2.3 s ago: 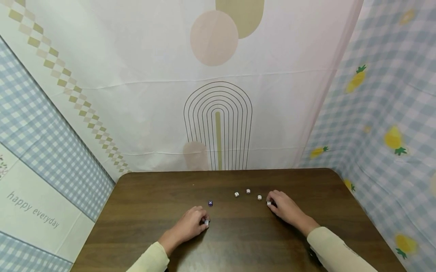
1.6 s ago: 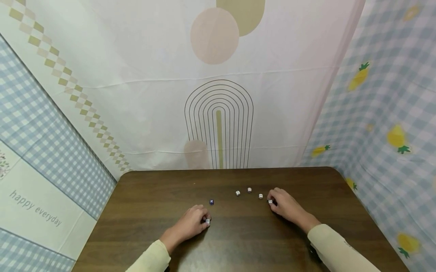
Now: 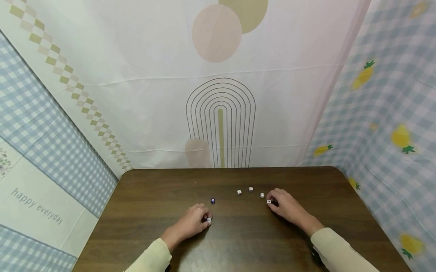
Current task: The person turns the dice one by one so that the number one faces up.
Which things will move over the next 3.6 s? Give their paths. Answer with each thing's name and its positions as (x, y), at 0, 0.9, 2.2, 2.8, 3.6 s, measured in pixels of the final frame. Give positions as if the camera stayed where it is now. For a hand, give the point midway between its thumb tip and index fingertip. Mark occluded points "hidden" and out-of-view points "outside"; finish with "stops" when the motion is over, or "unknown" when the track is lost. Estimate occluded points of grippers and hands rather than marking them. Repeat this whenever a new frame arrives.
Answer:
small white die: (269, 202) (246, 212) stops
right hand: (268, 203) (248, 213) (257, 199) (262, 195) (262, 196)

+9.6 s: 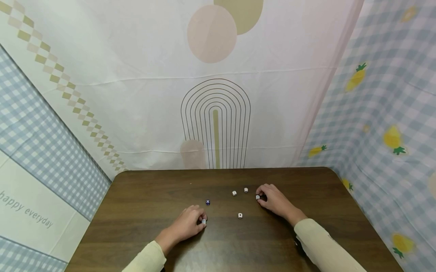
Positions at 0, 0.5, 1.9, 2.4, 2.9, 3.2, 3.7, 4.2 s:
small white die: (258, 197) (258, 197) (258, 197) (257, 197) (258, 197) (258, 197) (257, 199) (254, 206)
right hand: (258, 198) (259, 198) (257, 198) (257, 198) (257, 198) (258, 198) (258, 200) (255, 207)

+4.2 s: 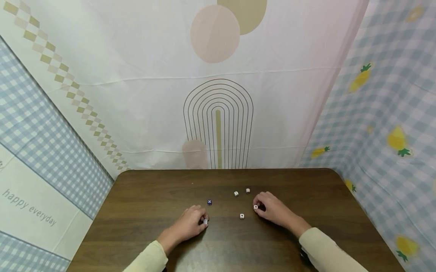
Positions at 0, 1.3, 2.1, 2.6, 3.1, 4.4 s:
small white die: (255, 207) (246, 216) stops
right hand: (257, 208) (247, 216) (247, 214) (248, 197) (249, 191) (249, 191)

